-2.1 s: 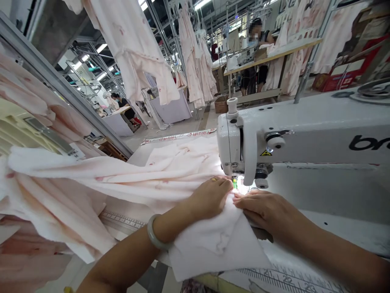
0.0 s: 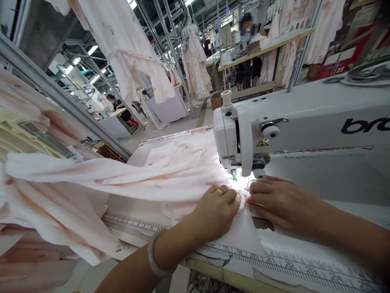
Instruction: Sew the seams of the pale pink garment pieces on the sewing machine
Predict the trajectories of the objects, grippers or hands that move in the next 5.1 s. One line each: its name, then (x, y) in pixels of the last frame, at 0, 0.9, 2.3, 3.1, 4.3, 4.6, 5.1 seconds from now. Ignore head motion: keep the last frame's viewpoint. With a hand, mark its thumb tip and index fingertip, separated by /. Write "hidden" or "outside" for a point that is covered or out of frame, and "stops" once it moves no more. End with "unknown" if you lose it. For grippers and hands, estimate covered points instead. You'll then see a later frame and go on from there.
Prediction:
left hand: (233, 204)/(238, 199) (230, 188)/(232, 187) (231, 213)/(228, 208) (228, 194)/(234, 192) (239, 201)/(231, 209) (238, 204)/(233, 208) (237, 209)/(236, 207)
right hand: (250, 203)/(252, 212) (248, 192)/(242, 194) (250, 223)/(244, 231) (248, 215)/(236, 218) (246, 214)/(246, 223) (244, 216)/(248, 225) (252, 199)/(238, 199)

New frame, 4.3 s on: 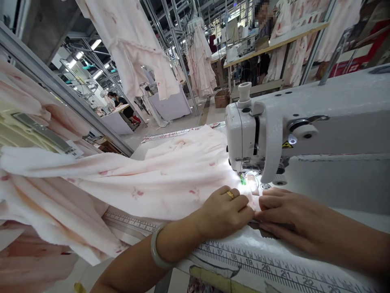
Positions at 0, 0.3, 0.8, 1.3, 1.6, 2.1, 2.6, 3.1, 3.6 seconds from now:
left hand: (248, 207)/(238, 215) (247, 210)/(241, 214) (247, 215)/(244, 212) (244, 203)/(243, 200) (243, 203)/(245, 198) (241, 198)/(247, 197) (238, 200)/(245, 196) (236, 194)/(243, 190) (228, 196)/(240, 189)
right hand: (258, 223)/(257, 233) (257, 225)/(259, 234) (264, 206)/(247, 204) (258, 203)/(244, 192) (261, 202)/(246, 198) (260, 204)/(253, 208) (260, 204)/(247, 204) (259, 200)/(248, 194) (257, 201)/(245, 184)

